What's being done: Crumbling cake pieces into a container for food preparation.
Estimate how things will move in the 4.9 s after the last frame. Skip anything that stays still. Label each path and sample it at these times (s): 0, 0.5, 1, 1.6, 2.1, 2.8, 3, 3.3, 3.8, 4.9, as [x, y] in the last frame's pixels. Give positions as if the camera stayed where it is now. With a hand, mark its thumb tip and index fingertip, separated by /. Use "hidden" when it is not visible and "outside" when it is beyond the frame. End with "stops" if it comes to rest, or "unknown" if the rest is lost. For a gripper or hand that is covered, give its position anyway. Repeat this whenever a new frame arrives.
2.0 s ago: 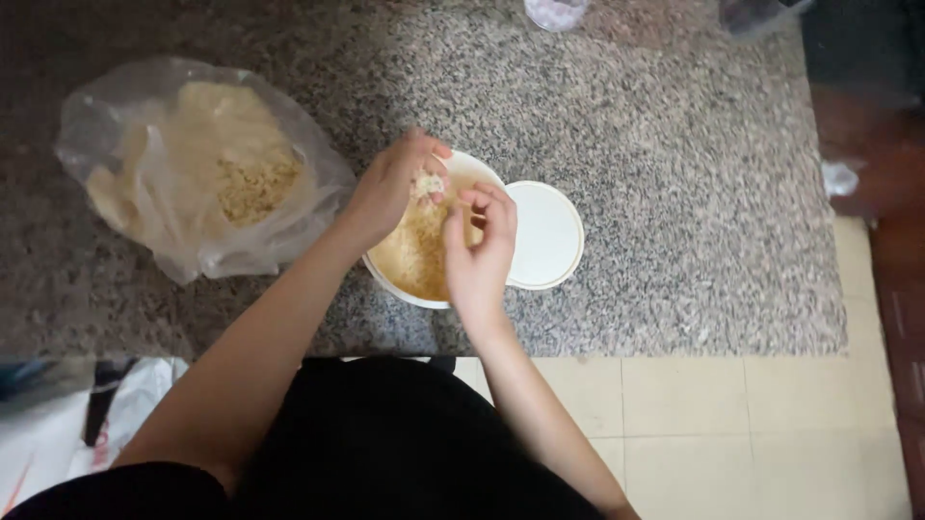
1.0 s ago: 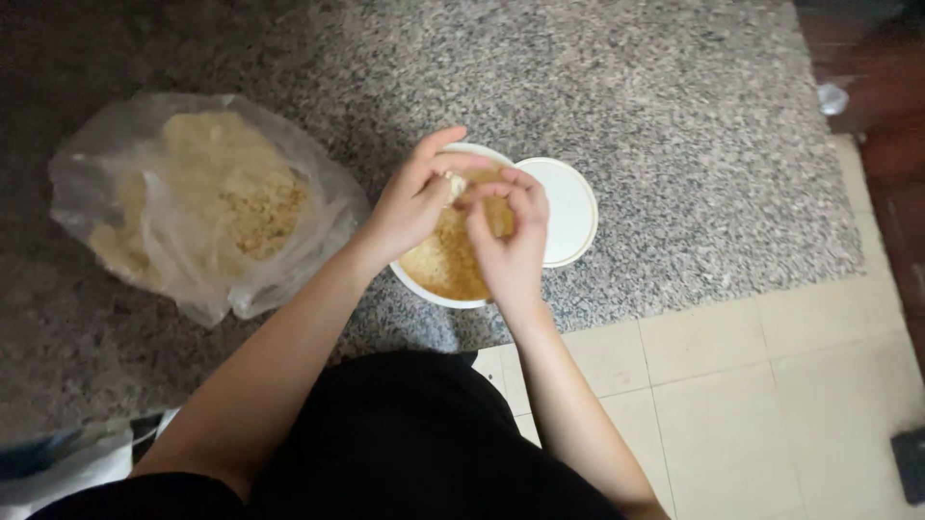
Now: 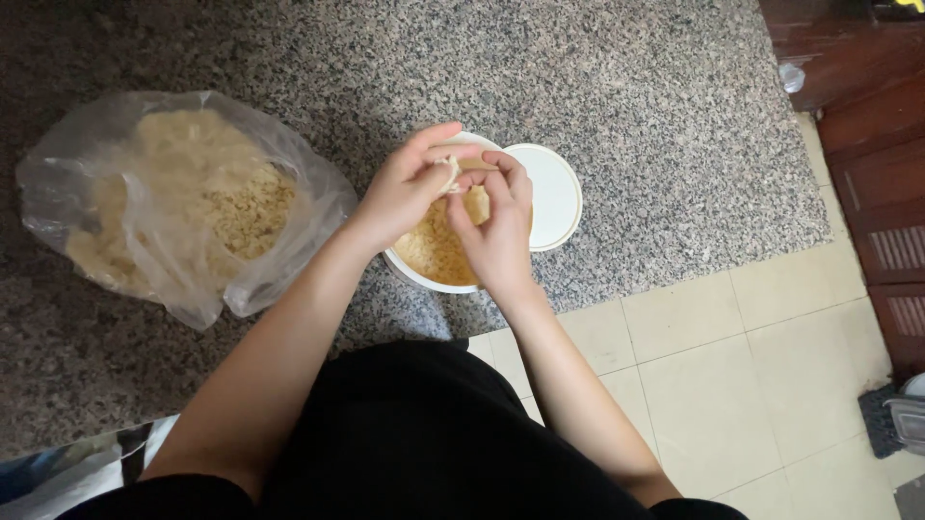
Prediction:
pale cake clump: [449, 173] [456, 164] [455, 166] [446, 157] [443, 151] [450, 164] [451, 165] [454, 168] [453, 165] [450, 172]
left hand: [445, 169]/[454, 125] [460, 170]/[464, 136] [464, 175]/[469, 144] [459, 159]/[463, 142] [448, 151]/[451, 135] [453, 175]/[464, 142] [454, 173]/[463, 145] [454, 171]/[468, 161] [457, 174]/[466, 143] [472, 177]/[470, 173]
right hand: [449, 197]/[461, 188] [474, 180]/[477, 176] [477, 182]/[481, 182] [520, 178]/[515, 179] [540, 187]/[533, 190] [469, 184]/[477, 181] [479, 184]/[480, 185] [509, 182]/[508, 183] [478, 185]/[483, 177] [483, 180]/[485, 184]

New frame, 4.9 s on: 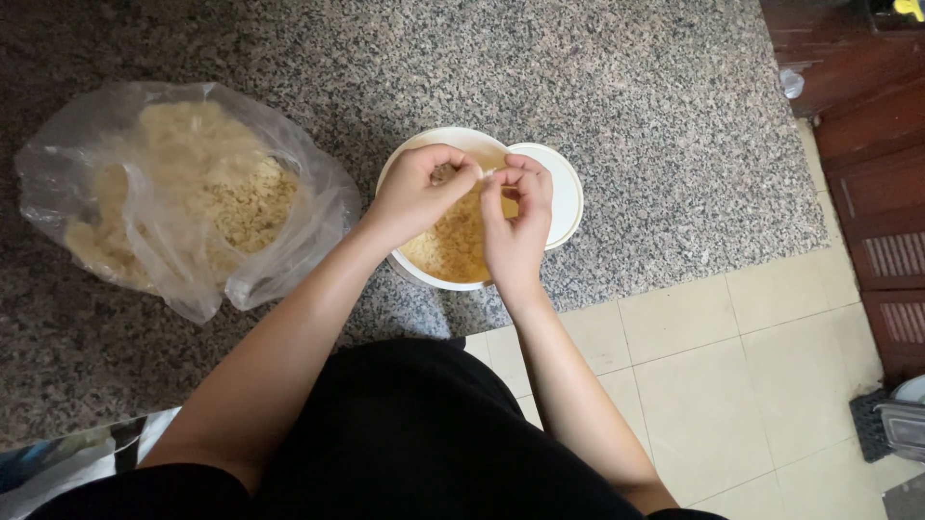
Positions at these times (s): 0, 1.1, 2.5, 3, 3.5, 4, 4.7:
left hand: [478, 176]/[477, 172] [460, 161]/[466, 159] [449, 176]/[464, 125] [456, 180]/[463, 127] [458, 167]/[464, 137] [465, 175]/[470, 141] [479, 177]/[475, 173]
right hand: [490, 179]/[491, 183] [512, 175]/[508, 176] [505, 177]/[503, 178] [479, 181]/[482, 174] [502, 182]/[502, 184] [479, 182]/[485, 182] [476, 179]/[487, 178]

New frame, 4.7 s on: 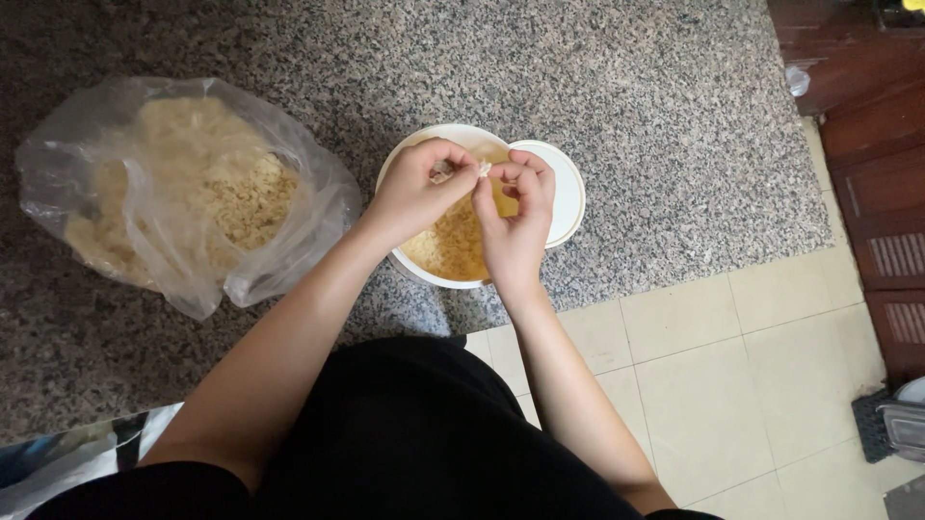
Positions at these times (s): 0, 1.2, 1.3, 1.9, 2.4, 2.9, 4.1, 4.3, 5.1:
pale cake clump: [460, 169] [451, 171] [452, 171] [449, 166] [447, 168] [443, 171] [451, 174] [447, 167] [479, 168]
left hand: [482, 176]/[478, 171] [477, 189]/[472, 182] [475, 188]/[472, 181] [471, 179]/[469, 173] [474, 180]/[469, 173] [477, 188]/[472, 178] [431, 168]/[450, 119] [439, 178]/[456, 118] [475, 174]/[476, 167]
right hand: [479, 177]/[490, 177] [481, 179]/[481, 179] [480, 178]/[480, 181] [521, 173]/[517, 178] [485, 179]/[483, 176] [481, 178]/[479, 180] [456, 192]/[465, 182] [458, 192]/[464, 181] [480, 176]/[486, 170]

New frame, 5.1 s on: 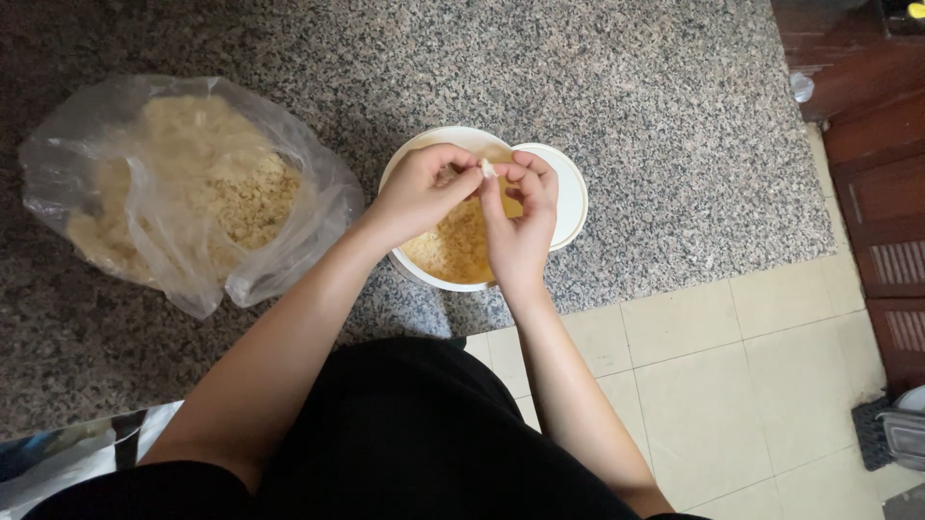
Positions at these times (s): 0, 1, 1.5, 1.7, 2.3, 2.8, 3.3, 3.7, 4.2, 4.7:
pale cake clump: [484, 169] [455, 163] [466, 171] [463, 166] [460, 167] [463, 168] [464, 172] [461, 173] [471, 172] [483, 176]
left hand: [480, 175]/[481, 168] [467, 174]/[466, 166] [480, 181]/[478, 173] [471, 174]/[472, 166] [474, 173]/[474, 164] [480, 177]/[479, 166] [466, 172]/[482, 162] [449, 145]/[468, 109] [458, 171]/[468, 112] [475, 173]/[476, 169]
right hand: [485, 177]/[492, 171] [520, 178]/[518, 177] [493, 179]/[495, 181] [525, 179]/[521, 180] [517, 176]/[514, 178] [492, 173]/[489, 170] [511, 167]/[499, 167] [483, 178]/[488, 169] [481, 180]/[481, 178] [493, 180]/[494, 179]

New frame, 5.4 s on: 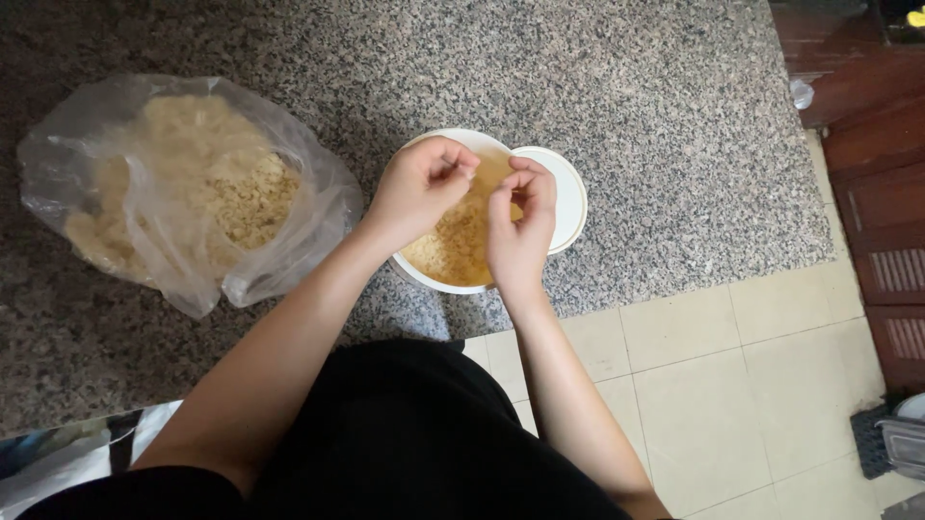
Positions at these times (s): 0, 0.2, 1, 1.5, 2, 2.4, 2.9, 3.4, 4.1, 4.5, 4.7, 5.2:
pale cake clump: hidden hidden hidden hidden hidden hidden hidden hidden [233, 173] [406, 172] [447, 177] [462, 186]
left hand: [466, 177]/[476, 166] [464, 180]/[482, 161] [483, 200]/[490, 173] [481, 213]/[495, 174] [440, 176]/[449, 140] [229, 204]/[232, 187] [275, 186]/[282, 181] [272, 171]/[264, 156] [218, 156]/[229, 162] [397, 159]/[414, 138] [458, 163]/[463, 150] [486, 189]/[478, 179]
right hand: [505, 185]/[504, 185] [486, 185]/[501, 177] [502, 179]/[505, 177] [500, 180]/[503, 178] [499, 182]/[503, 179] [493, 179]/[495, 178] [489, 174]/[492, 174] [489, 179]/[492, 176] [491, 181]/[491, 177] [494, 185]/[497, 179] [498, 181]/[496, 170] [489, 180]/[489, 176]

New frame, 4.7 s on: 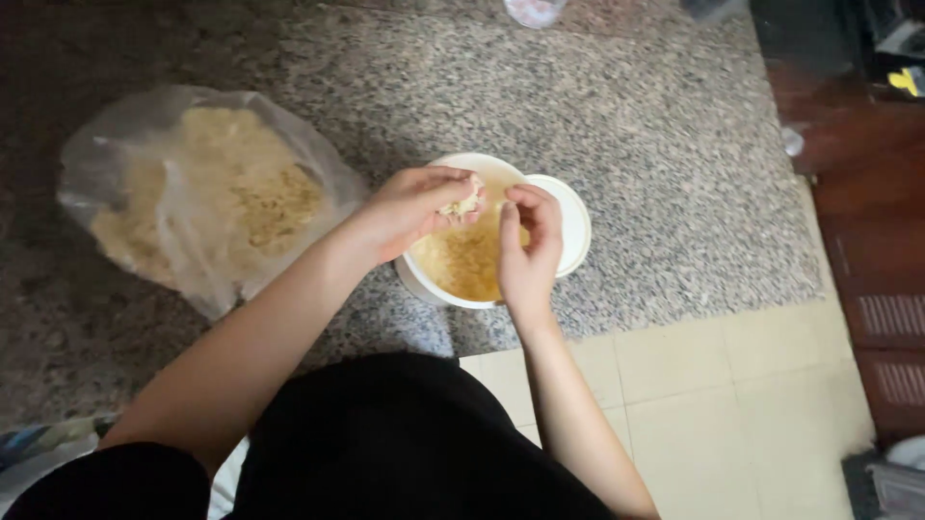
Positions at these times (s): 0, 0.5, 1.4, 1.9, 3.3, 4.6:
left hand: [474, 187]/[479, 175] [498, 212]/[491, 203] [486, 197]/[489, 197] [485, 187]/[501, 187] [481, 188]/[478, 161] [475, 200]/[475, 166]
right hand: [511, 204]/[510, 194] [503, 203]/[502, 199] [541, 203]/[528, 207] [515, 199]/[513, 203] [495, 203]/[497, 202] [525, 202]/[522, 202]

